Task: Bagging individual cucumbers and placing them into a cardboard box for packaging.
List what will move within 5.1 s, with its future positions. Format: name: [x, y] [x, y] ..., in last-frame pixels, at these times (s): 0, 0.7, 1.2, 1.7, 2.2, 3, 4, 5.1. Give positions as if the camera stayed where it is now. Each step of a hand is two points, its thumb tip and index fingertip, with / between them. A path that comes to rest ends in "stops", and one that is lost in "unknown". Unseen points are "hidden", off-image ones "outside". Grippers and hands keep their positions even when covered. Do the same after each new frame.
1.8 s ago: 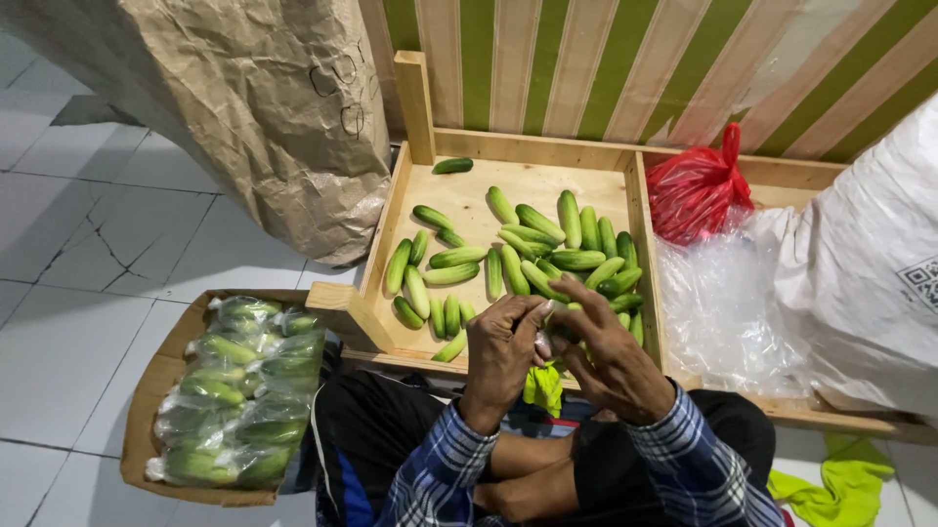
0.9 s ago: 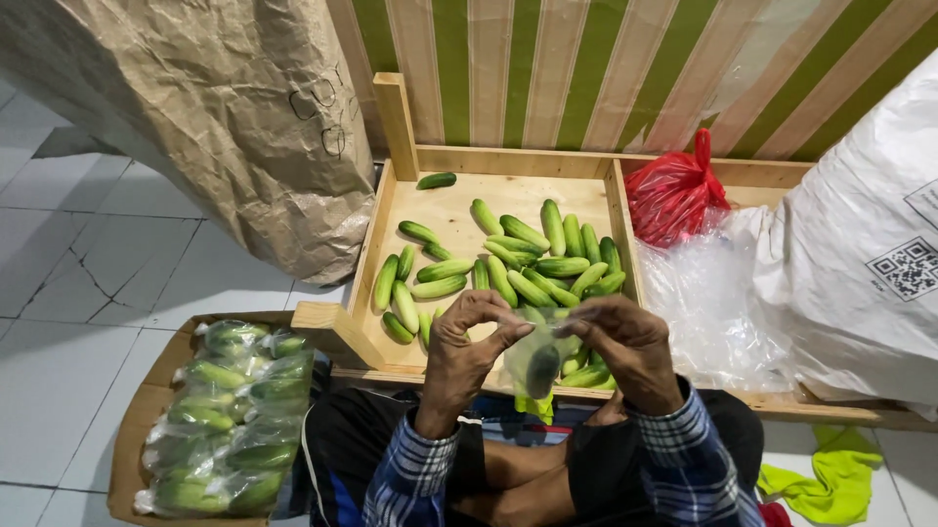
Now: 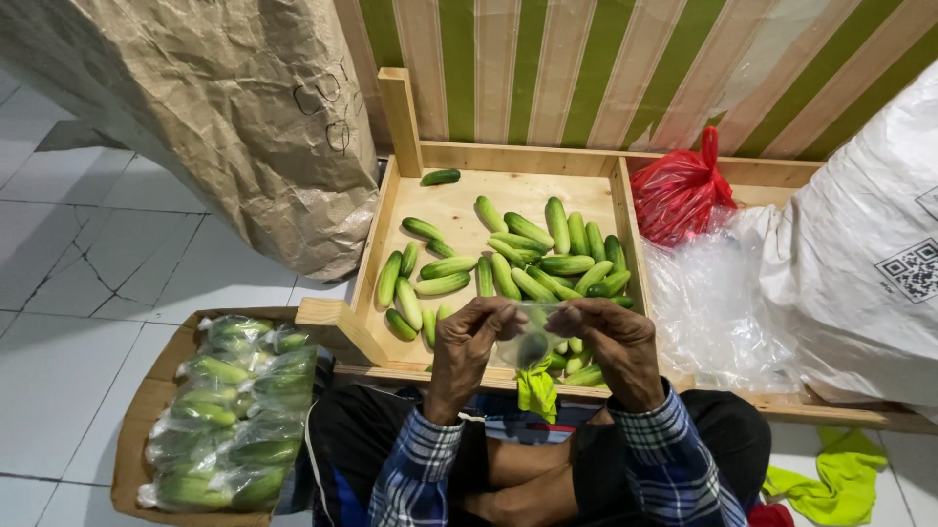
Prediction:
clear plastic bag with cucumber: [529, 338] [521, 354] [524, 365] [522, 352] [512, 351] [503, 352] [500, 354] [504, 360]
left hand: [513, 305]/[519, 310] [503, 321]/[506, 325] [518, 338]/[514, 334] [518, 329]/[513, 325] [507, 325]/[502, 321] [502, 325]/[504, 321] [504, 332]/[502, 330] [507, 333]/[503, 331]
right hand: [558, 315]/[556, 303] [549, 324]/[545, 318] [539, 338]/[536, 329] [544, 328]/[545, 319] [525, 323]/[523, 316] [522, 330]/[523, 321] [512, 328]/[514, 321] [512, 346]/[516, 331]

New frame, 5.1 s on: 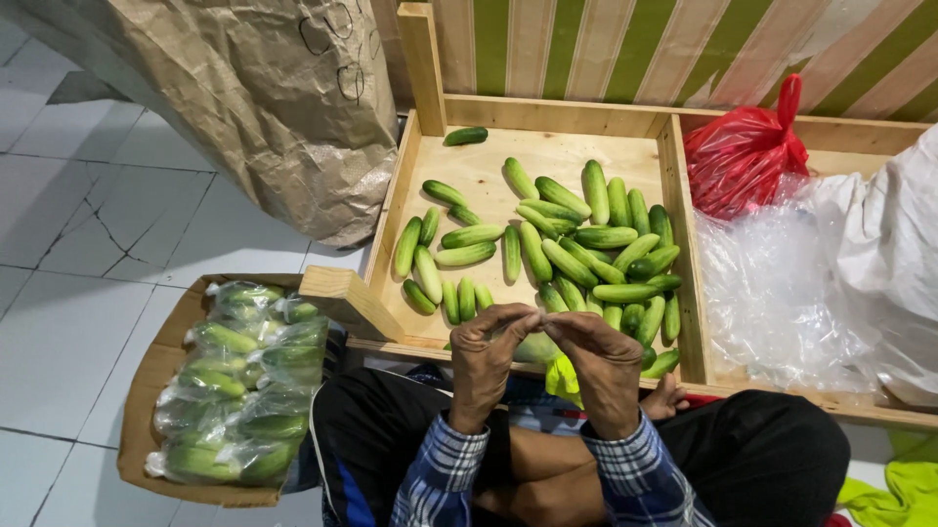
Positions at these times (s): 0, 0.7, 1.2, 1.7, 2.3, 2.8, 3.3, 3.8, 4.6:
clear plastic bag with cucumber: [535, 347] [533, 372] [551, 367] [556, 376] [539, 371] [558, 375] [548, 374] [561, 380] [524, 394]
left hand: [541, 315]/[536, 312] [543, 349]/[537, 325] [559, 344]/[558, 334] [558, 371]/[577, 352] [539, 350]/[543, 335] [562, 365]/[555, 357] [538, 349]/[533, 339] [563, 360]/[559, 346] [548, 354]/[555, 339]
right hand: [545, 330]/[551, 313] [555, 348]/[561, 341] [564, 344]/[573, 332] [565, 356]/[571, 349] [570, 369]/[577, 345] [577, 358]/[578, 347] [576, 359]/[582, 348] [574, 361]/[575, 355] [560, 354]/[570, 302]

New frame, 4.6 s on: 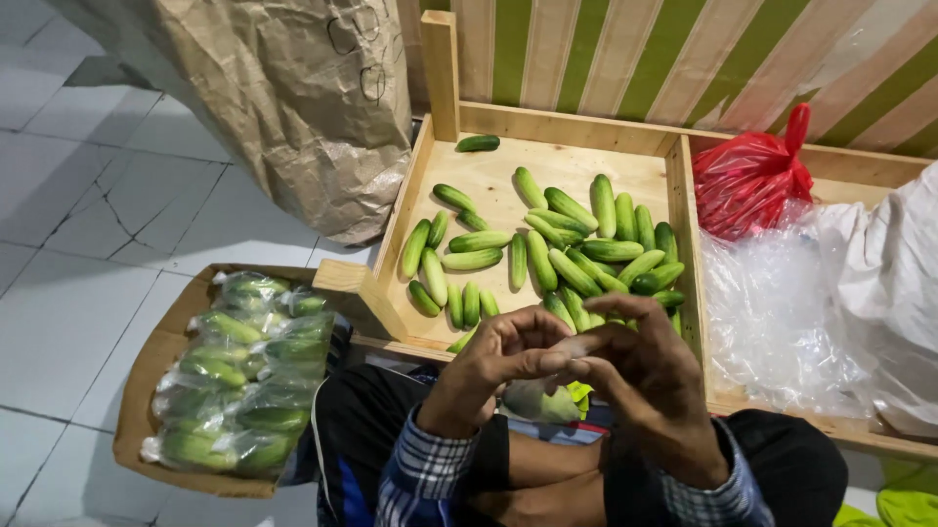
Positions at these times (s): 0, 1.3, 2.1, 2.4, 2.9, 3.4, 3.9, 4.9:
clear plastic bag with cucumber: [538, 397] [551, 380] [541, 391] [546, 402] [538, 407] [501, 301] [526, 354] [522, 358]
left hand: [565, 359]/[570, 345] [569, 364]/[575, 349] [556, 359]/[565, 364] [528, 348]/[539, 354] [537, 345]/[547, 348] [512, 295]/[511, 275] [518, 384]/[546, 384] [513, 384]/[525, 375]
right hand: [576, 360]/[588, 309] [586, 352]/[569, 344] [574, 353]/[566, 343] [572, 357]/[555, 332] [551, 343]/[542, 340] [532, 304]/[531, 287] [542, 405]/[537, 395] [534, 415]/[526, 411]

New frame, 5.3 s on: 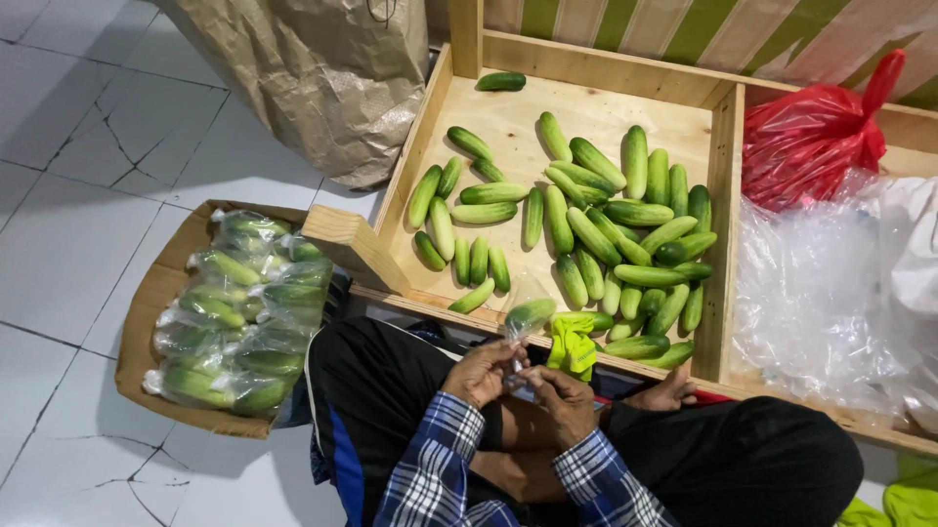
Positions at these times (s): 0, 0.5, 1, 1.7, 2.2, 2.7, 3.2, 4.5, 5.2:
clear plastic bag with cucumber: [526, 322] [506, 289] [517, 312] [539, 306] [544, 316] [546, 318] [536, 318] [537, 311] [528, 310]
left hand: [517, 346]/[523, 344] [525, 319]/[524, 319] [504, 339]/[513, 327] [490, 347]/[495, 333] [487, 351]/[493, 340] [488, 346]/[484, 339] [483, 352]/[478, 354] [481, 335]/[470, 334] [476, 344]/[472, 339]
right hand: [533, 379]/[525, 374] [530, 349]/[526, 341] [525, 346]/[514, 338] [502, 338]/[497, 334] [504, 349]/[501, 334] [500, 338]/[509, 325] [498, 348]/[489, 340] [494, 344]/[487, 332] [486, 348]/[483, 340]

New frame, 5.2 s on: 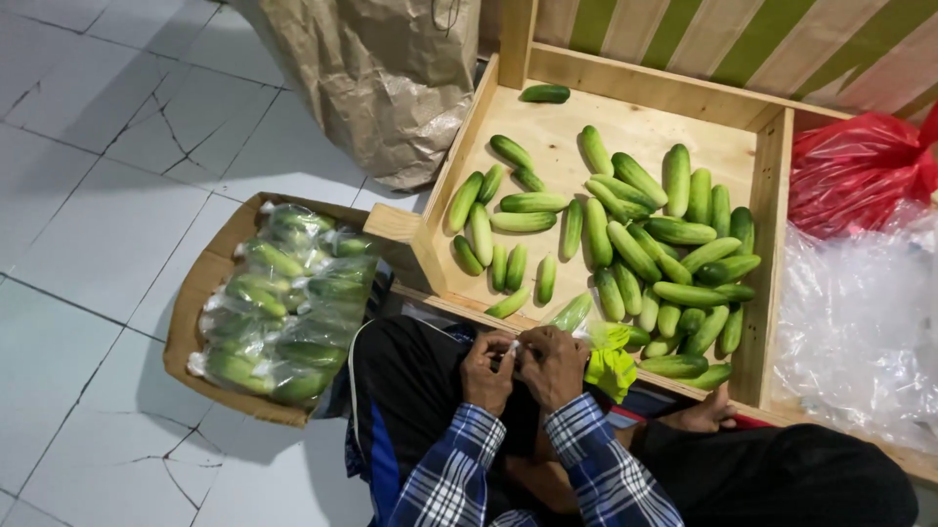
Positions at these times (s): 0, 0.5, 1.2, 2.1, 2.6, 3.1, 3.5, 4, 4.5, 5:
clear plastic bag with cucumber: [567, 318] [564, 317] [557, 313] [547, 311] [543, 309] [531, 318] [536, 328] [449, 341] [312, 302] [334, 254]
left hand: [513, 348]/[510, 342] [512, 348]/[515, 342] [514, 347]/[513, 337] [517, 347]/[516, 342] [503, 346]/[506, 349] [503, 339]/[506, 337] [503, 331]/[499, 329] [385, 343]/[386, 341] [271, 303]/[258, 308] [304, 236]/[291, 238]
right hand: [523, 353]/[519, 345] [521, 350]/[521, 343] [520, 345]/[521, 341] [520, 345]/[518, 343] [510, 345]/[525, 312] [550, 325]/[550, 307] [563, 297]/[551, 300] [491, 332]/[488, 308] [322, 327]/[339, 267] [338, 311]/[340, 267]

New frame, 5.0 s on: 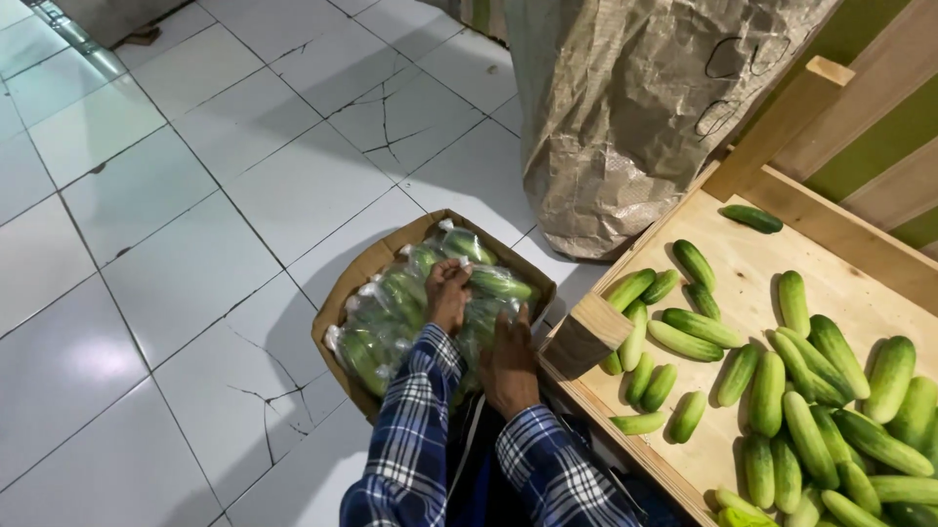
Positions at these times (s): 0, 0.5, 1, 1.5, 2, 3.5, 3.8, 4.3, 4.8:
clear plastic bag with cucumber: [495, 297] [509, 295] [519, 303] [567, 333] stops
small lime green cloth: [740, 518] [740, 518] [740, 518] [740, 518] [740, 518] outside outside outside outside
pale green cucumber with dark tip: [758, 471] [758, 471] [758, 471] [758, 471] [761, 467] [728, 469] [758, 520] outside outside
left hand: [471, 265]/[457, 261] [484, 268]/[480, 261] [491, 293]/[485, 274] [572, 414]/[584, 406] [753, 474]/[775, 461] [733, 443]/[732, 442] [755, 487]/[777, 488] outside outside
right hand: [479, 354]/[498, 313] [488, 347]/[498, 316] [477, 373]/[497, 341] [541, 459]/[556, 425] [730, 494]/[758, 467] outside outside outside outside

